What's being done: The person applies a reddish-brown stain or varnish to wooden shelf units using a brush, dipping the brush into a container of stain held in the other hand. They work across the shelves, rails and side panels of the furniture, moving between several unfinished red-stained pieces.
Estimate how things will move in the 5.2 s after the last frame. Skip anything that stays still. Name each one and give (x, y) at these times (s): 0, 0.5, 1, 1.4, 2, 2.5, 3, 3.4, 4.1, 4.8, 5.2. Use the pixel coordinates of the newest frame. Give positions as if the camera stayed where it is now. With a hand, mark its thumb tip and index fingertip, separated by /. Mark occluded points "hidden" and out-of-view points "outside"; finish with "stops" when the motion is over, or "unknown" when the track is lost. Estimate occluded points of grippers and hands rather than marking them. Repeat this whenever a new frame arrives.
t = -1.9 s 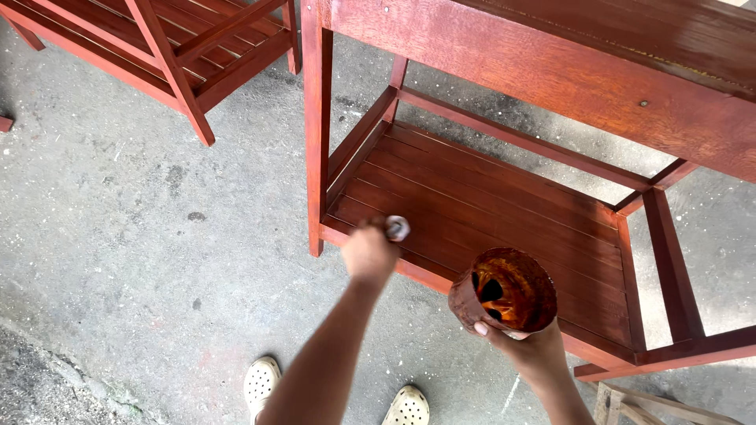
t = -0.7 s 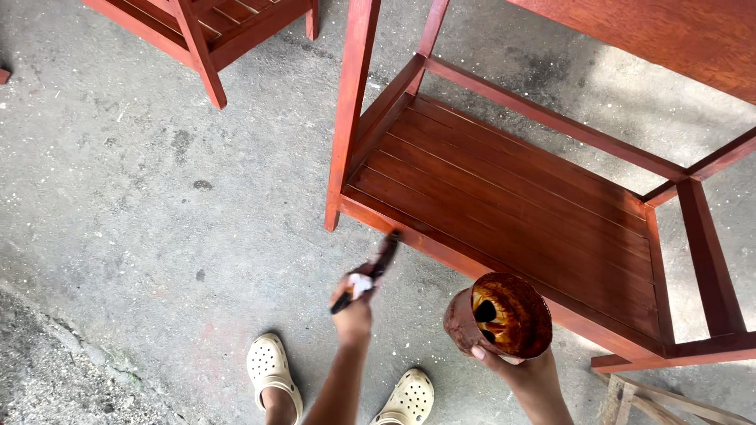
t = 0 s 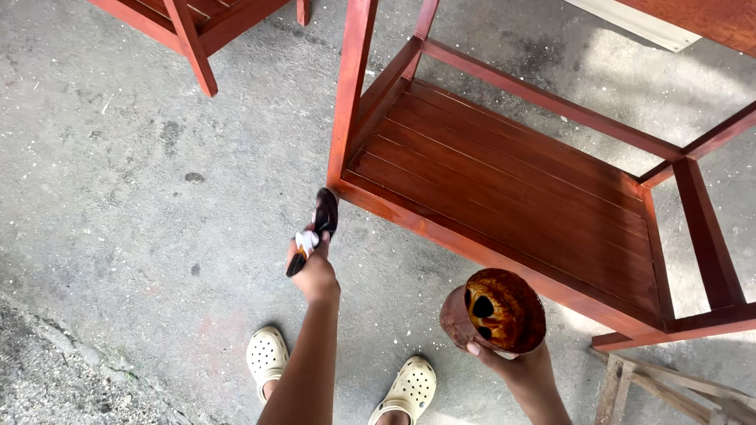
paintbrush with white label: (315, 233) (432, 291) (434, 267) (495, 325) (402, 194) (330, 14) (481, 80) outside (455, 20) outside outside
stain-coated round container: (494, 313) (520, 339) (534, 373) (583, 408) (630, 349) (644, 217) (659, 155) (688, 147) (739, 160) outside outside
left hand: (328, 236)/(318, 229) (425, 302)/(429, 286) (436, 277)/(431, 259) (497, 337)/(500, 317) (422, 204)/(404, 183) (353, 26)/(332, 14) (484, 112)/(492, 87) (410, 32)/outside (478, 36)/(462, 6) outside outside
right hand: (473, 346)/(491, 314) (493, 369)/(513, 338) (509, 398)/(537, 368) outside/(582, 401) (581, 378)/(659, 327) (584, 261)/(695, 179) (576, 163)/(640, 101) (611, 161)/(700, 94) (683, 186)/outside outside outside

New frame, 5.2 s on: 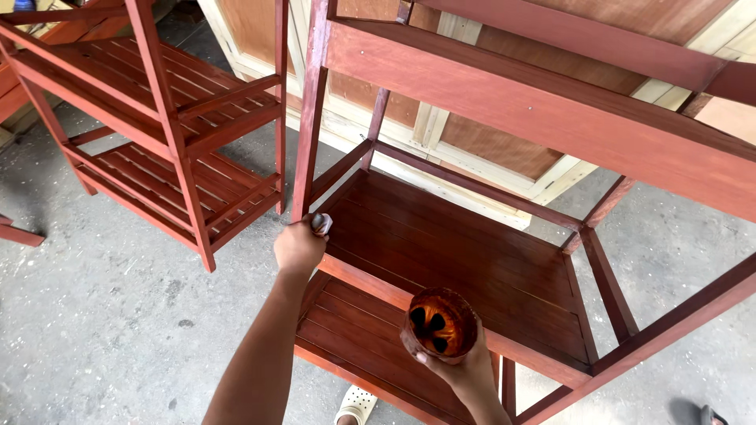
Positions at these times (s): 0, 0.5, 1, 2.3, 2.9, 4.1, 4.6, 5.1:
paintbrush with white label: (319, 226) (449, 271) (484, 291) (366, 128) (334, 211) (353, 125) (326, 233) (343, 152)
stain-coated round container: (439, 327) (532, 367) (537, 375) (436, 290) (461, 308) (469, 302) (473, 309) (458, 293)
left hand: (326, 236)/(315, 224) (452, 283)/(443, 272) (495, 290)/(485, 282) (371, 154)/(375, 141) (352, 226)/(347, 217) (360, 140)/(350, 121) (334, 240)/(328, 231) (349, 165)/(343, 150)
right hand: (419, 352)/(452, 309) (504, 388)/(544, 360) (511, 397)/(552, 364) (413, 315)/(455, 276) (436, 330)/(482, 292) (447, 327)/(492, 285) (449, 333)/(492, 294) (433, 320)/(479, 274)

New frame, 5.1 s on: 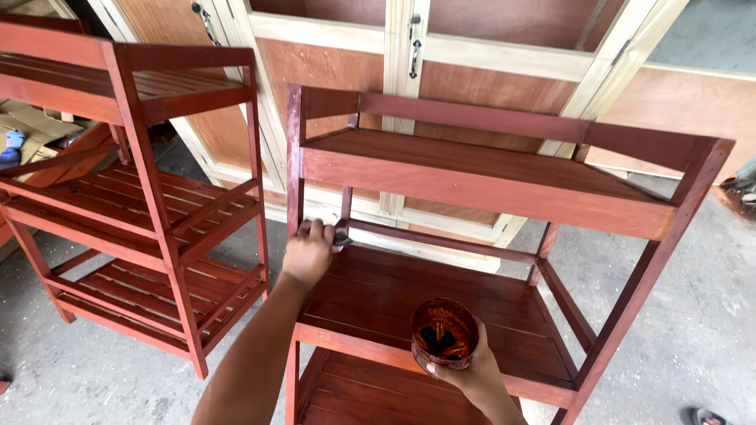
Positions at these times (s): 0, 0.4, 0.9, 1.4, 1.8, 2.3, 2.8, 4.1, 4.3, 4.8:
paintbrush with white label: (325, 235) (317, 213) (445, 253) (573, 260) (576, 299) (533, 384) (487, 326) (620, 332) (628, 312) (704, 113)
stain-coated round container: (444, 336) (462, 329) (523, 362) outside outside outside outside outside outside (716, 412)
left hand: (331, 244)/(325, 233) (330, 229)/(334, 221) (449, 255)/(443, 244) (565, 250)/(568, 252) (577, 294)/(568, 294) (538, 380)/(526, 374) (484, 319)/(476, 316) (626, 338)/(622, 329) (627, 317)/(631, 307) (697, 121)/(716, 93)
right hand: (428, 365)/(458, 315) (445, 359)/(476, 308) (501, 383)/(544, 342) outside/(651, 421) outside outside outside outside outside outside/(733, 405)

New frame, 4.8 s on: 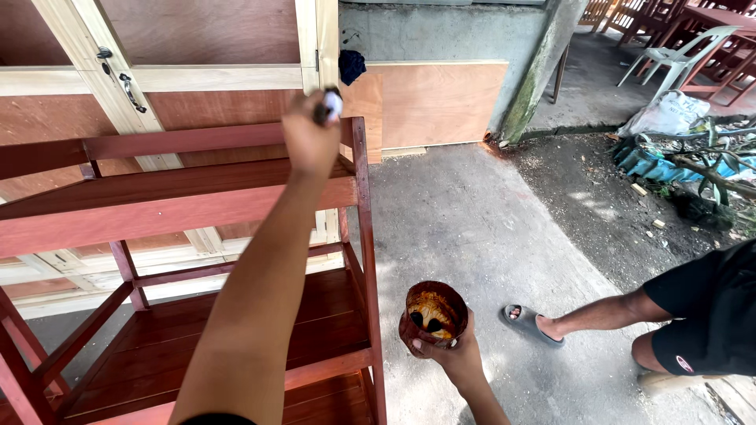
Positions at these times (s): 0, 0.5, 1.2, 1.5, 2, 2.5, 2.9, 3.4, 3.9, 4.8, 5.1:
paintbrush with white label: (330, 107) (362, 136) (375, 277) (382, 345) (358, 292) (354, 288) (297, 279) (258, 274) (255, 303) (286, 316) (276, 331)
stain-coated round container: (433, 318) (444, 315) (439, 338) (446, 346) (427, 339) (355, 309) (317, 295) (279, 294) (267, 317) (290, 310) (281, 325)
left hand: (330, 114)/(327, 92) (361, 142)/(365, 124) (376, 290)/(379, 283) (385, 355)/(387, 347) (364, 294)/(355, 286) (357, 303)/(360, 277) (300, 300)/(301, 264) (259, 300)/(259, 262) (248, 317)/(262, 291) (208, 241)/(188, 187) (218, 234)/(184, 192)
right hand: (415, 341)/(444, 307) (429, 339)/(454, 303) (424, 365)/(449, 324) (430, 373)/(458, 333) (413, 366)/(441, 323) (340, 337)/(361, 285) (300, 321)/(327, 272) (257, 321)/(290, 273) (243, 340)/(277, 290) (269, 340)/(311, 288) (260, 358)/(305, 298)

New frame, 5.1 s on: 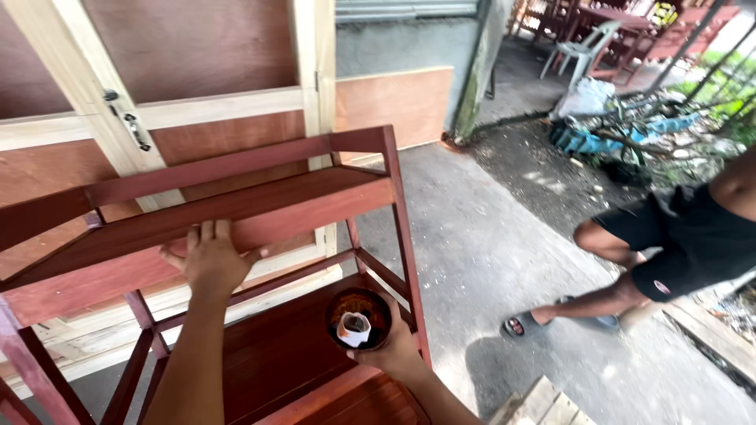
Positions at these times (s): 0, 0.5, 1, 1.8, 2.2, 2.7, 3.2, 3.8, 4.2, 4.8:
paintbrush with white label: (354, 327) (375, 339) outside outside outside outside outside outside outside outside
stain-coated round container: (358, 321) (382, 334) outside outside outside outside outside outside (497, 415) (484, 374)
red three-tier wooden shelf unit: (272, 348) (281, 372) (303, 424) outside outside stops
left hand: (268, 253)/(225, 219) (267, 277)/(232, 255) (302, 385)/(269, 377) outside outside outside outside outside outside outside
right hand: (350, 353)/(370, 293) (373, 372)/(389, 306) outside/(433, 384) outside outside outside outside outside/(491, 400) outside/(485, 380) (468, 416)/(478, 357)

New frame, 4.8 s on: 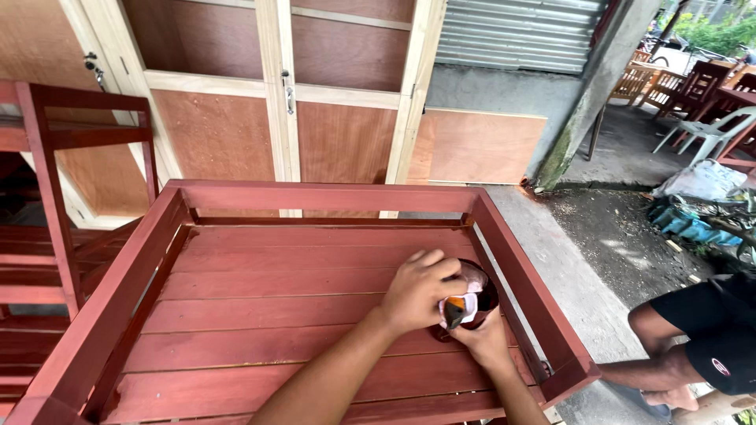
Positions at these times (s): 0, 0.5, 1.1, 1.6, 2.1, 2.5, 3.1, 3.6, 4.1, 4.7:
paintbrush with white label: (458, 307) (463, 299) (409, 247) (425, 229) (423, 227) (431, 226) (315, 226) (200, 226) (231, 229) (229, 230)
stain-coated round container: (465, 300) (472, 303) (498, 326) (505, 348) (511, 346) (512, 350) (429, 306) (412, 296) (424, 297) (438, 294)
left hand: (459, 304)/(459, 291) (465, 300)/(469, 286) (412, 242)/(409, 244) (432, 222)/(429, 227) (429, 222)/(423, 219) (437, 222)/(430, 223) (321, 221)/(312, 224) (203, 219)/(190, 217) (229, 229)/(230, 220) (228, 231)/(226, 224)
right hand: (444, 322)/(465, 289) (446, 324)/(476, 293) (471, 343)/(519, 314) (474, 367)/(519, 338) (480, 367)/(521, 341) (482, 373)/(521, 338) (408, 328)/(444, 295) (390, 317)/(424, 283) (401, 319)/(437, 285) (415, 313)/(455, 278)

